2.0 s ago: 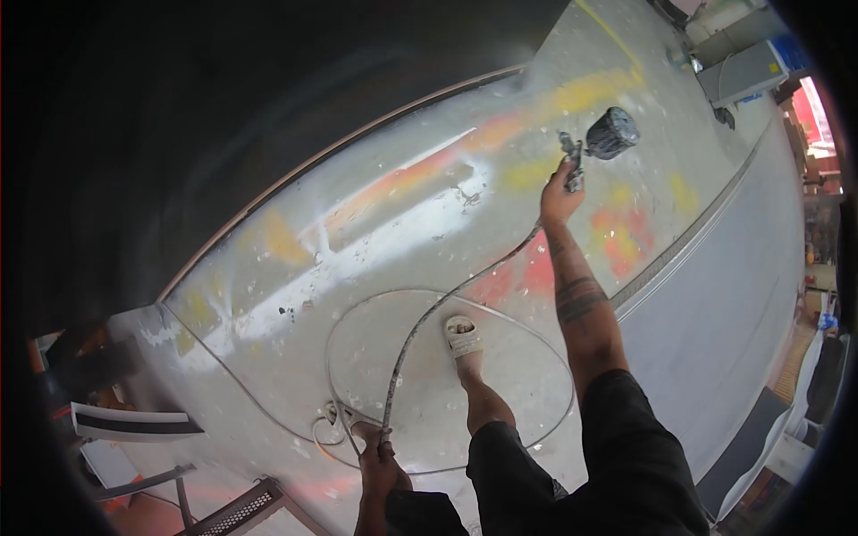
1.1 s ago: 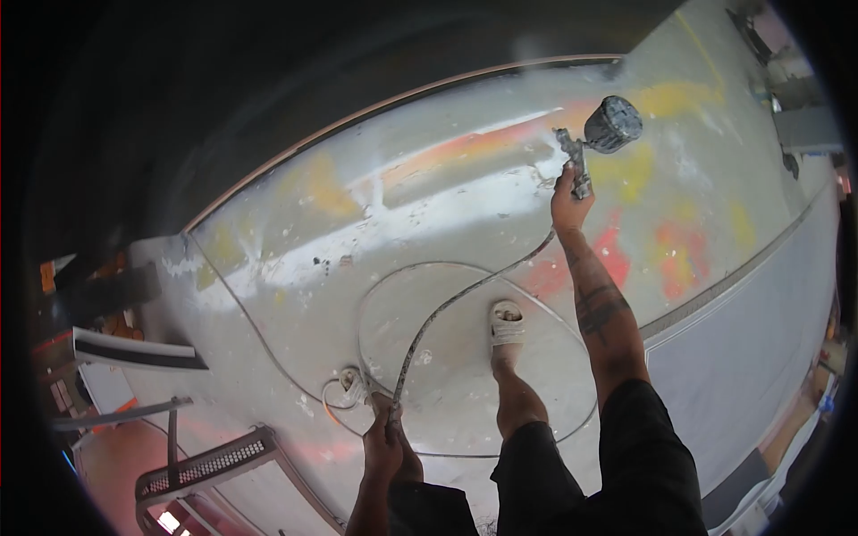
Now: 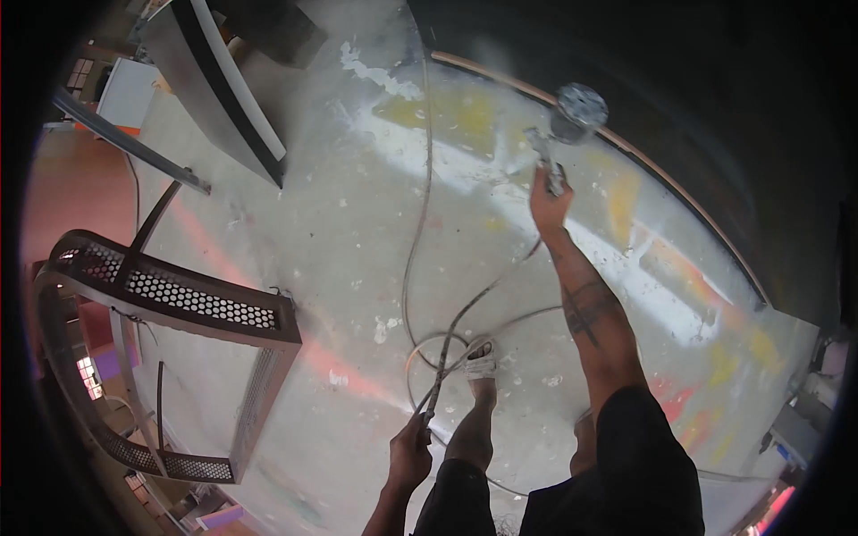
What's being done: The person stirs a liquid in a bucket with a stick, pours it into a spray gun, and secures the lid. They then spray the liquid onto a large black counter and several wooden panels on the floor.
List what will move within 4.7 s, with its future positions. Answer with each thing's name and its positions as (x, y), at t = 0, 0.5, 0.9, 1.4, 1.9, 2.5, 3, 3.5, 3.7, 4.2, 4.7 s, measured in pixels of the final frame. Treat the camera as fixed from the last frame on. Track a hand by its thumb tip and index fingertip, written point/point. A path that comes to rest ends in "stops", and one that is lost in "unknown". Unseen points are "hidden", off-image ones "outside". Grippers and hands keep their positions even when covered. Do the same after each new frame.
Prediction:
paint spray gun with cup: (555, 141) (530, 142) (668, 239) (749, 342) (765, 394) (738, 347) (666, 243) (507, 124) (468, 117) (610, 208) (719, 327)
long air hose: (454, 323) (476, 312) (546, 344) (648, 378) (697, 392) (649, 374) (528, 340) (423, 288) (423, 287) (492, 324) (617, 377)
left hand: (423, 433)/(430, 420) (424, 427)/(434, 411) (476, 439)/(486, 425) (587, 455)/(592, 444) (654, 456)/(658, 443) (589, 445)/(600, 430) (441, 434)/(455, 414) (369, 400)/(379, 379) (364, 395)/(373, 374) (403, 416)/(419, 396) (543, 450)/(554, 437)
right hand: (538, 166)/(541, 163) (518, 166)/(523, 163) (652, 253)/(653, 251) (738, 346)/(735, 345) (762, 388)/(758, 387) (726, 347)/(721, 345) (646, 257)/(643, 257) (493, 145)/(496, 143) (458, 143)/(465, 138) (592, 224)/(592, 223) (707, 332)/(704, 330)

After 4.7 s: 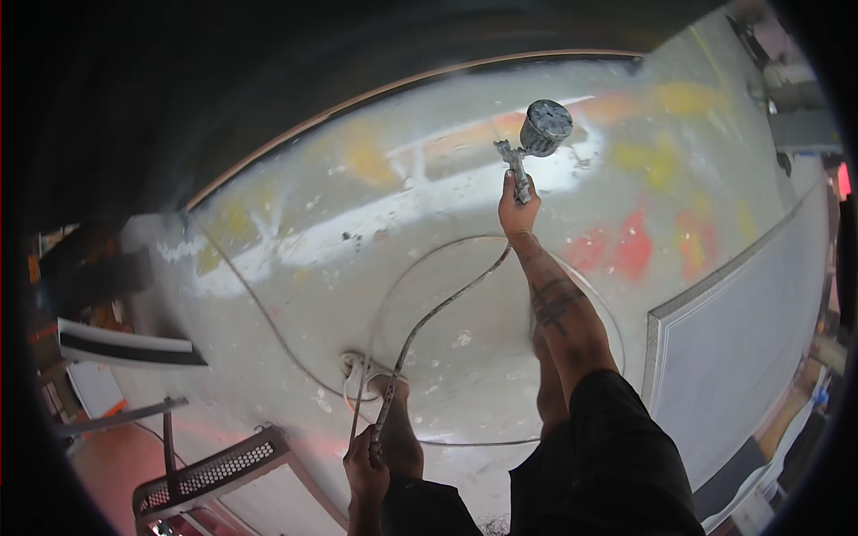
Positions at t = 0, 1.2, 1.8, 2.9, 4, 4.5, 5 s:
paint spray gun with cup: (524, 150) (732, 130) (822, 135) hidden hidden hidden hidden
long air hose: (421, 323) (616, 200) (657, 139) (703, 132) (596, 277) (488, 421) (576, 382)
left hand: (369, 445)/(372, 429) (572, 349)/(574, 320) (604, 374)/(623, 323) (630, 390)/(659, 332) (486, 468)/(487, 446) (385, 517)/(386, 505) (401, 529)/(403, 513)
right hand: (508, 174)/(510, 173) (721, 130)/(713, 132) (816, 133)/(805, 123) unknown

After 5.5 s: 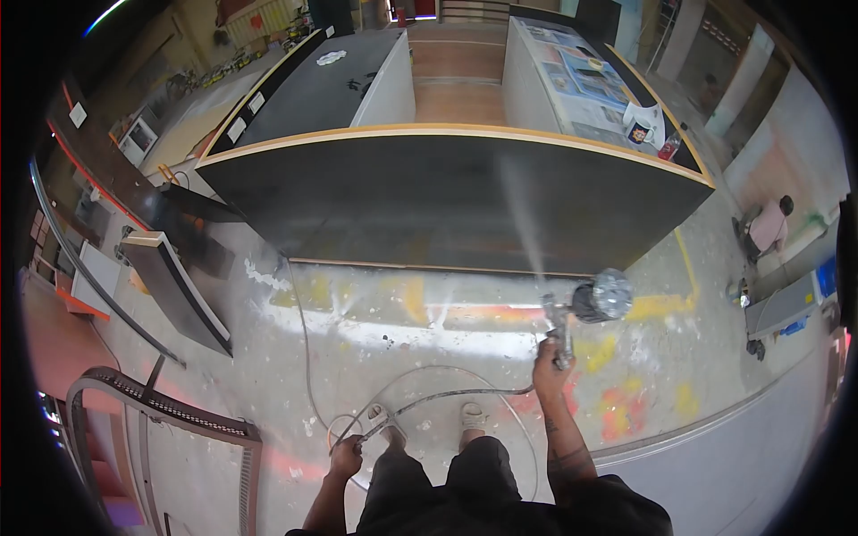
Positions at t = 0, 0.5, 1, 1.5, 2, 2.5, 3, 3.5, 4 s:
paint spray gun with cup: (574, 308) (522, 294) (313, 242) (205, 228) (251, 224) (452, 252) (626, 364) (577, 429) (549, 444)
long air hose: (440, 395) (391, 379) (318, 375) (275, 364) (298, 366) (365, 372) (442, 395) (451, 439) (456, 463)
left hand: (357, 448)/(362, 440) (322, 436)/(326, 427) (281, 443)/(284, 436) (267, 448)/(269, 439) (266, 436)/(269, 427) (285, 409)/(292, 406) (336, 428)/(342, 423) (378, 461)/(375, 461) (392, 488)/(385, 491)
right hand: (551, 340)/(546, 340) (490, 317)/(481, 318) (305, 276)/(306, 277) (204, 250)/(207, 248) (246, 251)/(251, 248) (419, 279)/(418, 284) (600, 372)/(582, 369) (553, 439)/(549, 436) (527, 459)/(528, 453)

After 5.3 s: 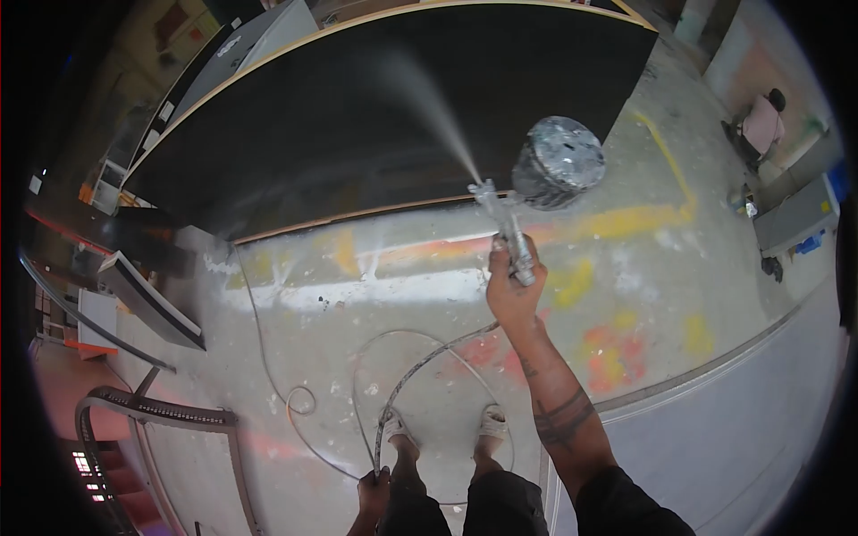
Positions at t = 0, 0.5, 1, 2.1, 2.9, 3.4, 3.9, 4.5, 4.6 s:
paint spray gun with cup: (519, 200) (671, 211) (458, 212) (718, 198) (732, 166) (739, 157) (601, 292) (690, 459) (689, 480)
long air hose: (416, 368) (453, 342) (397, 366) (521, 316) (545, 329) (536, 330) (482, 435) (434, 446) (429, 455)
left hand: (385, 471)/(388, 483) (393, 455)/(395, 467) (362, 451)/(368, 461) (445, 423)/(445, 437) (455, 442)/(453, 455) (444, 446)/(444, 455) (412, 499)/(411, 500) (377, 509)/(376, 512) (368, 507)/(367, 510)
right hand: (494, 247)/(498, 239) (645, 225)/(634, 218) (451, 261)/(445, 249) (696, 223)/(690, 220) (717, 193)/(709, 204) (728, 186)/(716, 188) (595, 344)/(583, 341) (665, 459)/(644, 445) (671, 477)/(653, 460)

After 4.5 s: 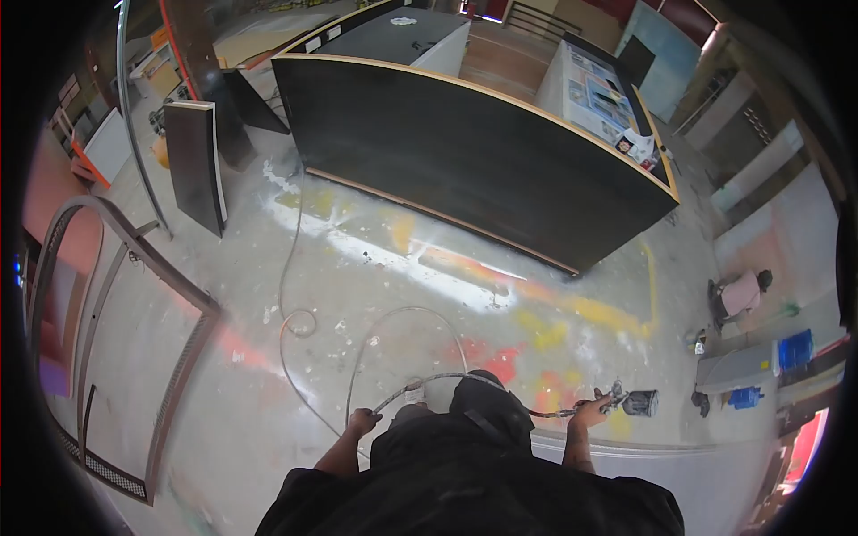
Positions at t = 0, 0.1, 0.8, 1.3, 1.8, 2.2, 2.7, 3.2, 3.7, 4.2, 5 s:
paint spray gun with cup: (625, 401) (623, 419) (526, 528) outside (447, 533) outside outside outside outside outside outside
long air hose: (456, 375) (455, 377) (405, 425) (349, 449) (300, 462) (305, 470) (325, 491) (326, 519) outside outside (327, 532)
left hand: (383, 416)/(375, 422) (382, 409)/(374, 415) (361, 440)/(353, 438) (313, 470)/(307, 467) (257, 484)/(256, 486) (259, 486)/(257, 485) (263, 483)/(261, 480) (280, 507)/(275, 501) (287, 530)/(278, 522) (290, 531)/(281, 524) (293, 532)/(285, 524)
right hand: (613, 392)/(599, 390) (614, 408)/(601, 405) (523, 517)/(513, 514) (500, 528)/(492, 522) (429, 523)/(422, 515) outside outside outside outside outside outside

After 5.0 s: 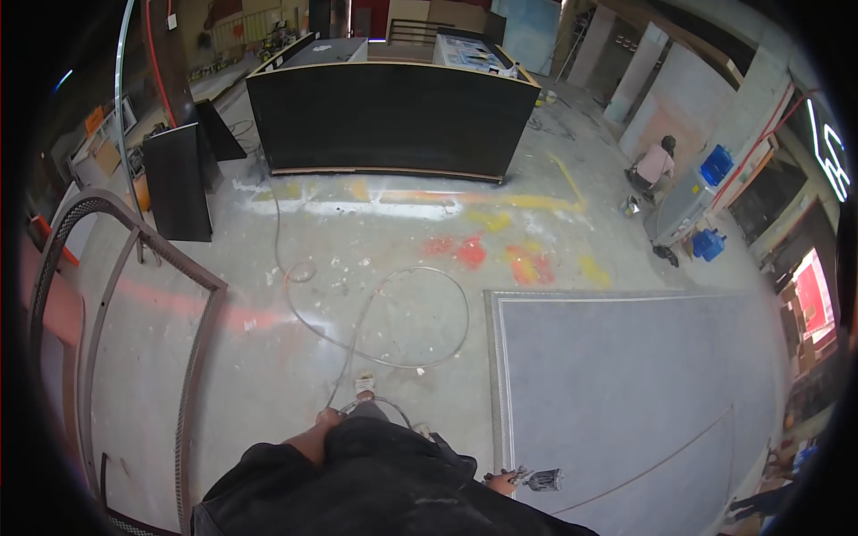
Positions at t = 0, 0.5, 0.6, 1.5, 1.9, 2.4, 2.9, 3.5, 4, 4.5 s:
paint spray gun with cup: (530, 478) (531, 476) (530, 477) (588, 444) (650, 367) (683, 279) (710, 225) (699, 193) (681, 168) (653, 155)
long air hose: (383, 399) (385, 398) (385, 398) (443, 388) (500, 353) (568, 284) (640, 223) (635, 203) (633, 204) (628, 197)
left hand: (348, 415)/(337, 417) (349, 414)/(338, 415) (349, 413)/(338, 415) (376, 405)/(367, 408) (435, 367)/(425, 367) (514, 258)/(507, 266) (605, 206)/(598, 213) (608, 196)/(604, 202) (615, 204)/(612, 211) (625, 202)/(620, 209)
right hand: (517, 469)/(507, 471) (519, 466)/(506, 470) (519, 467)/(507, 471) (575, 435)/(564, 436) (636, 361)/(632, 365) (670, 276)/(664, 281) (701, 225)/(699, 228) (693, 193)/(688, 196) (677, 172)/(675, 173) (655, 162)/(652, 161)

